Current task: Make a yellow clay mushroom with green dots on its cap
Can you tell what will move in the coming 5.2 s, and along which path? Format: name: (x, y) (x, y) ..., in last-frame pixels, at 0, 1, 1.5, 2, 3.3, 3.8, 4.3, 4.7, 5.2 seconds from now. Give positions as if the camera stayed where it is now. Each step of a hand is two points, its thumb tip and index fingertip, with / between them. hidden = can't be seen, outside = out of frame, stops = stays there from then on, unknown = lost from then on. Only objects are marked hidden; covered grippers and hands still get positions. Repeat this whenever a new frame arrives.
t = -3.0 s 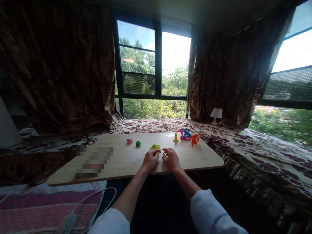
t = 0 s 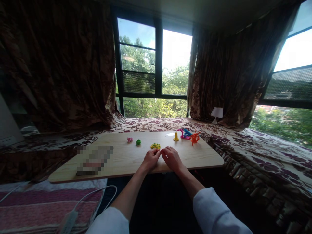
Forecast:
left hand: (161, 151)/(163, 154) (159, 151)/(160, 149) (161, 152)/(164, 151) (161, 151)/(162, 153) (160, 151)/(162, 150) (160, 150)/(163, 152) (161, 153)/(162, 155) (152, 152)/(151, 155) (144, 147)/(145, 146)
right hand: (163, 152)/(162, 153) (171, 152)/(169, 147) (163, 152)/(161, 151) (164, 152)/(161, 152) (165, 152)/(161, 149) (163, 153)/(161, 152) (164, 153)/(163, 155) (171, 148)/(170, 149) (171, 149)/(169, 149)

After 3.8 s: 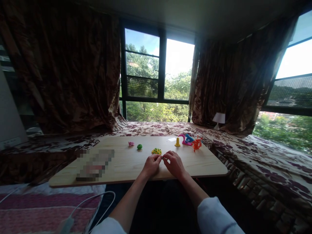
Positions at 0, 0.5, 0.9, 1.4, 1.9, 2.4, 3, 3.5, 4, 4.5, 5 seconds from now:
yellow clay mushroom cap with green dots: (156, 151) (156, 151) (156, 151) (156, 151) (156, 151) (158, 150) (161, 149) (161, 150) (160, 150) (163, 149) (163, 150)
left hand: (162, 156)/(165, 158) (163, 159)/(164, 161) (153, 157)/(153, 160) (145, 152)/(147, 151) unknown
right hand: (165, 159)/(163, 158) (166, 160)/(164, 161) (173, 154)/(172, 155) (173, 155)/(171, 155) (169, 151)/(167, 151) (163, 150)/(163, 151) (172, 149)/(169, 149) (166, 153)/(164, 152) stops

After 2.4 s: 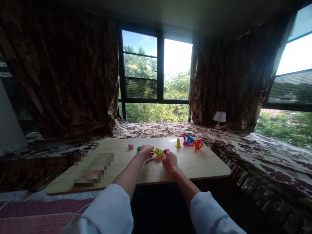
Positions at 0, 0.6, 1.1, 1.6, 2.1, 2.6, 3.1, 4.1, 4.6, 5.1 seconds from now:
yellow clay mushroom cap with green dots: (158, 152) (160, 151) (161, 153) (160, 153) (163, 152) stops
left hand: (154, 144)/(155, 145) (157, 157)/(156, 152) (158, 156)/(155, 153) (159, 157)/(156, 155) (162, 158)/(160, 155) (162, 159)/(162, 155) (162, 158)/(162, 156) (159, 157)/(158, 155) (161, 158)/(161, 155) (162, 158)/(162, 156)
right hand: (164, 153)/(163, 153) (172, 151)/(169, 151) (166, 156)/(164, 155) (164, 158)/(163, 157) (165, 158)/(163, 157) (165, 158)/(163, 156) (165, 157)/(164, 156) (168, 155)/(170, 153) (166, 157)/(170, 149) (165, 158)/(168, 150)

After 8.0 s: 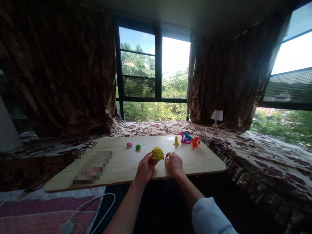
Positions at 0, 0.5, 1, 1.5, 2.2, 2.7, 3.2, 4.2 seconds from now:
yellow clay mushroom cap with green dots: (157, 154) (159, 157) stops
right hand: (167, 158)/(167, 157) (168, 151)/(167, 153) (164, 151)/(161, 151) (163, 152)/(160, 152) (161, 152)/(160, 153) (160, 152)/(160, 155) (160, 154)/(159, 156) (163, 151)/(160, 155)

